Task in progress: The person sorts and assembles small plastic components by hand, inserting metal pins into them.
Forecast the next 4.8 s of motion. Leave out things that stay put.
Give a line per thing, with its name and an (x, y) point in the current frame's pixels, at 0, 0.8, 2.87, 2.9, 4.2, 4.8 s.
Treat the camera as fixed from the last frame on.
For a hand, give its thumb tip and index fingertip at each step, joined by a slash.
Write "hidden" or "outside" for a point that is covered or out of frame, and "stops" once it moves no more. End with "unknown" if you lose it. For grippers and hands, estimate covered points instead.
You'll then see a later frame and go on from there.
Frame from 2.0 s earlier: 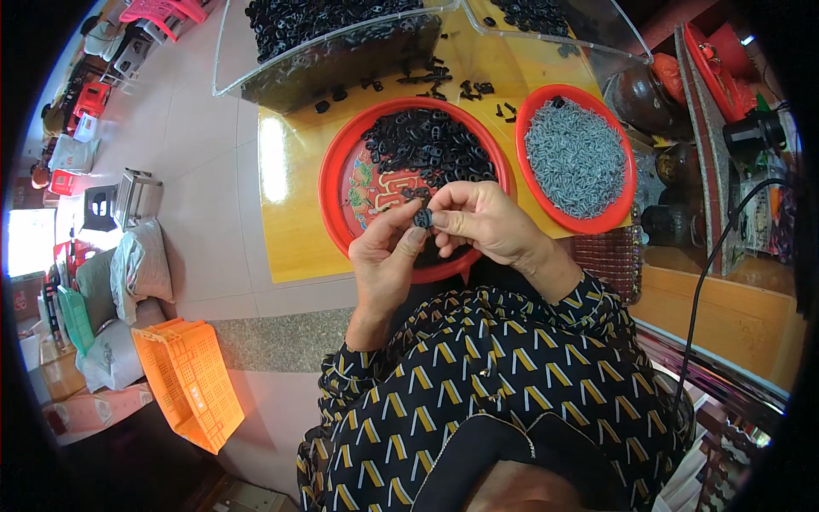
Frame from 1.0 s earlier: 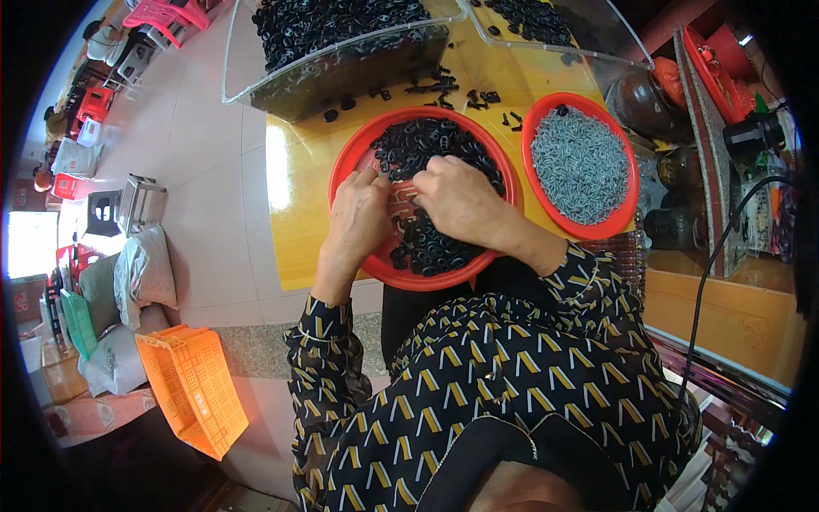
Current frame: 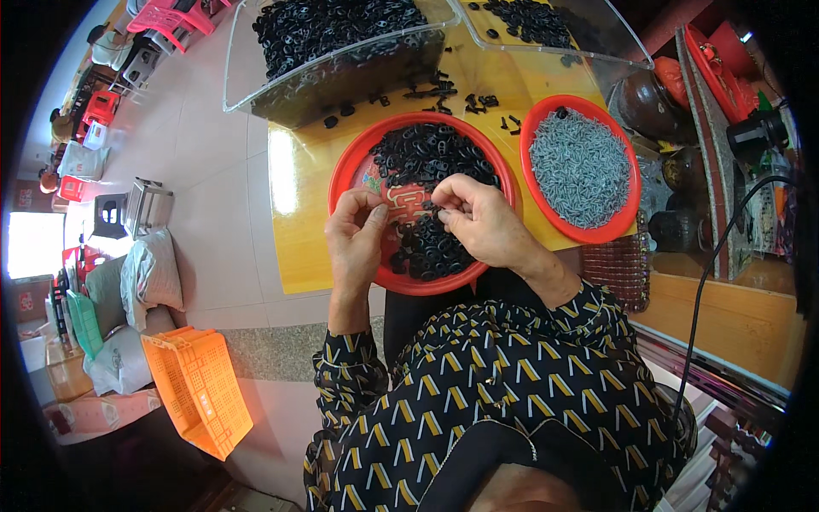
small black plastic insert with metal pin: (434, 207) (439, 222) (469, 209) (469, 208) (458, 221) (454, 230)
black plastic buckle: hidden hidden hidden hidden (422, 228) (437, 236)
left hand: (384, 205)/(382, 204) (410, 219)/(413, 211) (415, 158)/(420, 144) (416, 159)/(423, 144) (427, 233)/(424, 222) (437, 246)/(433, 223)
right hand: (442, 213)/(439, 204) (441, 225)/(433, 213) (471, 213)/(470, 207) (471, 214)/(470, 208) (466, 220)/(460, 214) (457, 233)/(458, 227)

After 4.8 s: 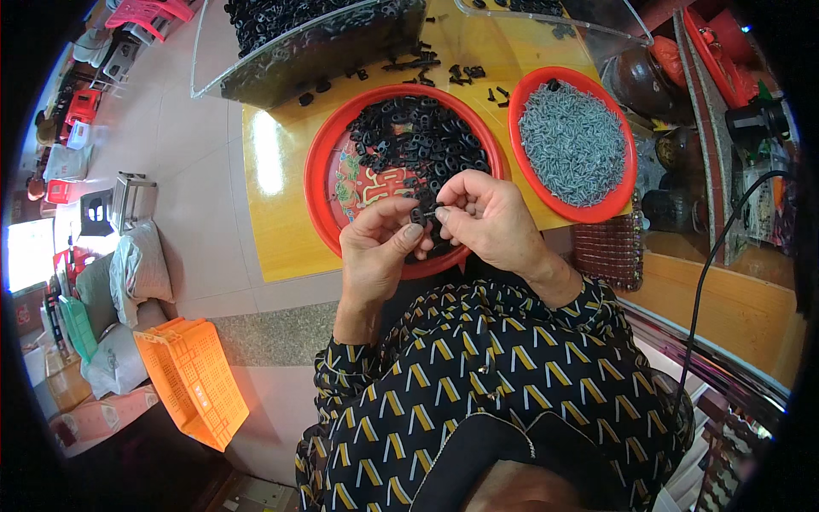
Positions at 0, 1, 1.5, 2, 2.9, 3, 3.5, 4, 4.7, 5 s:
left hand: (418, 227)/(414, 202) (422, 232)/(419, 210) (425, 237)/(421, 216) (417, 224)/(414, 199) (378, 218)/(375, 202) (371, 214)/(368, 200) (340, 154)/(338, 146) (348, 175)/(352, 168) (390, 212)/(391, 203) (401, 215)/(401, 205)
right hand: (440, 213)/(441, 206) (435, 223)/(434, 217) (433, 231)/(435, 222) (433, 208)/(432, 209) (411, 161)/(414, 154) (405, 168)/(409, 162) (409, 169)/(402, 160) (418, 181)/(420, 174) (426, 213)/(424, 207) (427, 219)/(423, 213)

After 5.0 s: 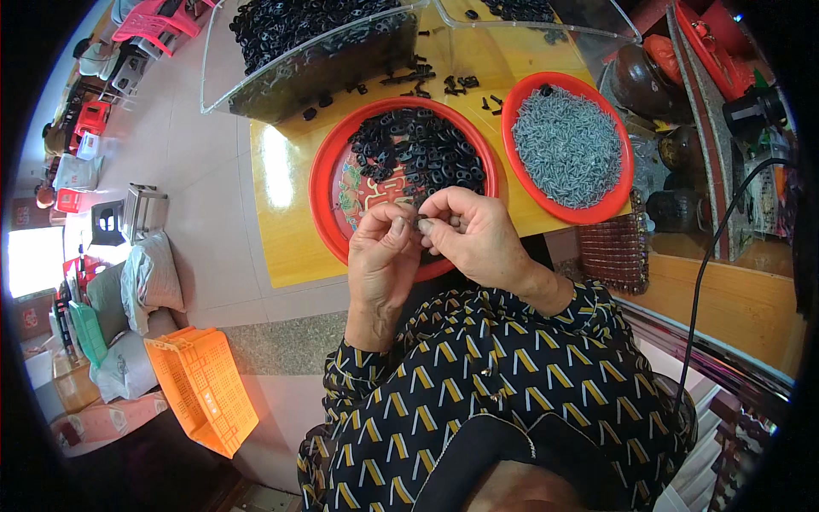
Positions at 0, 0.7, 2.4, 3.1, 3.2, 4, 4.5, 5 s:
small black plastic insert with metal pin: (420, 221) (423, 221) (445, 212) (442, 214) (441, 215) (433, 217) stops
left hand: (399, 222)/(399, 212) (411, 229)/(413, 218) (395, 158)/(399, 144) (408, 219)/(411, 198) (405, 220)/(408, 200) (410, 235)/(404, 207) (420, 237)/(413, 208) (423, 236)/(417, 209)
right hand: (424, 225)/(420, 220) (427, 225)/(427, 221) (448, 215)/(449, 212) (448, 217)/(446, 215) (446, 218)/(445, 216) (437, 221)/(435, 219) stops

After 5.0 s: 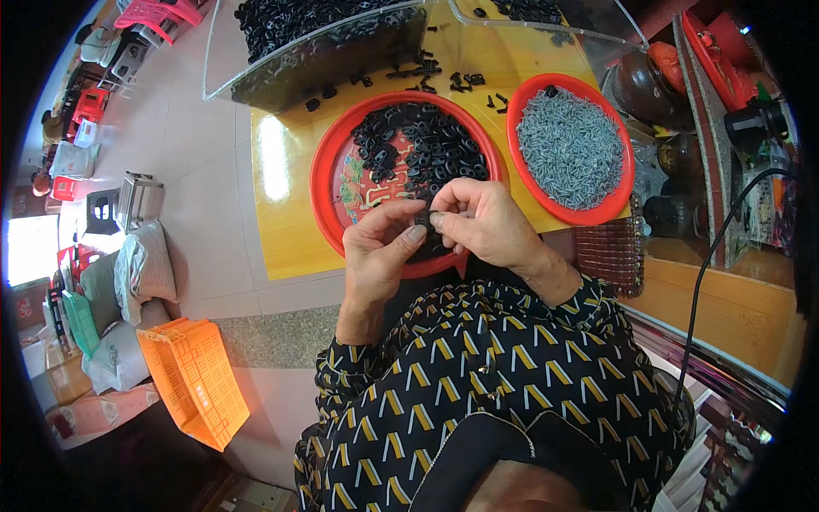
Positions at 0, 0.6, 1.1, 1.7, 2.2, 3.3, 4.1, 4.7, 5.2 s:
left hand: (425, 231)/(419, 204) (428, 232)/(423, 207) (422, 233)/(419, 206) (425, 230)/(423, 208) (418, 226)/(411, 200) (353, 208)/(359, 198) (355, 211)/(357, 203) (362, 206)/(360, 198) (384, 210)/(381, 195)
right hand: (434, 219)/(435, 217) (435, 220)/(436, 217) (434, 222)/(435, 219) (428, 219)/(432, 219) (434, 212)/(430, 215) (415, 158)/(416, 156) (399, 182)/(396, 165) (411, 195)/(408, 190) (414, 211)/(412, 205)

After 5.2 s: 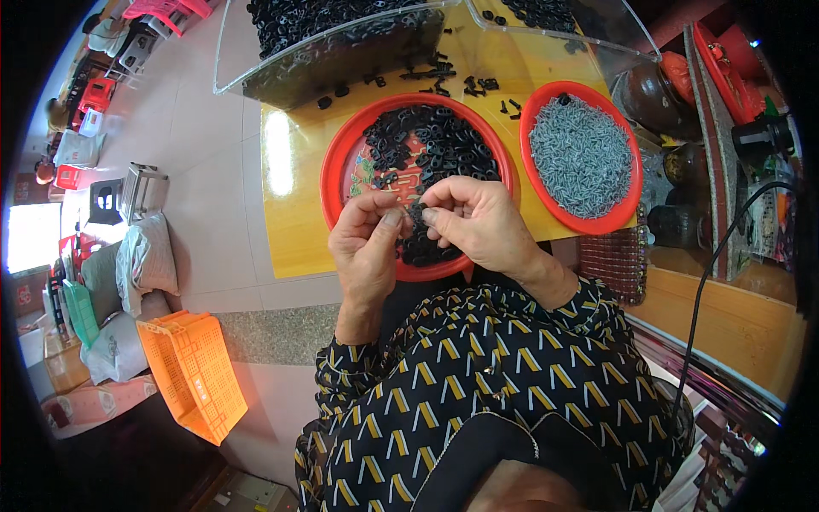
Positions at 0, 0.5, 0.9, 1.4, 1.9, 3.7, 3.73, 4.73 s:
small black plastic insert with metal pin: (422, 209) (420, 213) (423, 211) (423, 212) (424, 213) (459, 202) (459, 200) (444, 203)
black plastic buckle: hidden hidden hidden hidden hidden (410, 160) (410, 162) (431, 219)
left hand: (395, 213)/(392, 198) (402, 216)/(399, 201) (408, 217)/(401, 198) (404, 214)/(395, 196) (406, 217)/(397, 199) (409, 165)/(408, 154) (410, 169)/(410, 160) (431, 228)/(427, 203)

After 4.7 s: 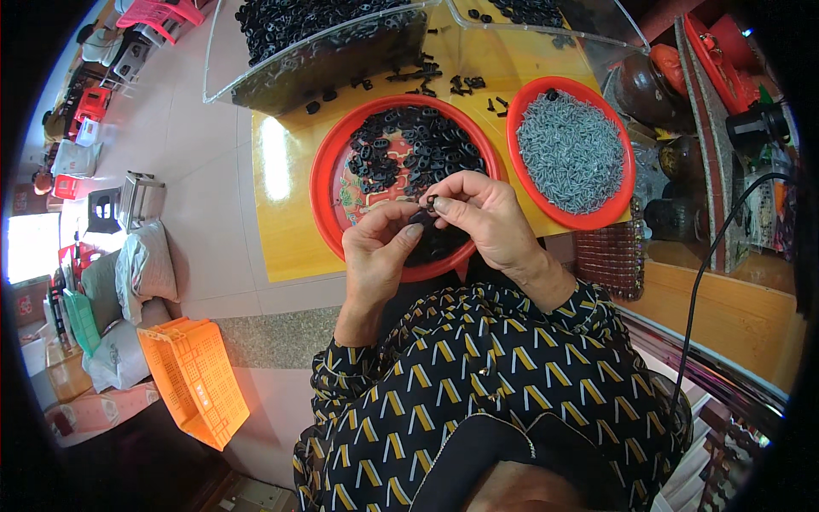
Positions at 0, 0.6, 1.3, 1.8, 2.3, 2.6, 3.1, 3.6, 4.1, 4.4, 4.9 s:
black plastic buckle: (420, 219) (408, 219) (417, 221) (419, 220) (422, 230) (427, 231) (435, 216) (434, 223) (418, 214) (416, 218) (451, 126)
left hand: (420, 228)/(415, 203) (402, 224)/(402, 209) (409, 231)/(407, 208) (417, 229)/(417, 207) (418, 238)/(420, 212) (422, 238)/(426, 210) (432, 227)/(436, 197) (434, 229)/(440, 206) (414, 222)/(419, 196) (410, 225)/(415, 198) (392, 230)/(387, 207)
right hand: (438, 203)/(431, 200) (434, 210)/(431, 209) (435, 217)/(437, 213) (431, 220)/(432, 218) (435, 224)/(433, 222) (436, 228)/(432, 221) (447, 215)/(438, 204) (440, 222)/(432, 213) (441, 201)/(432, 204) (434, 212)/(429, 215) (471, 130)/(465, 136)

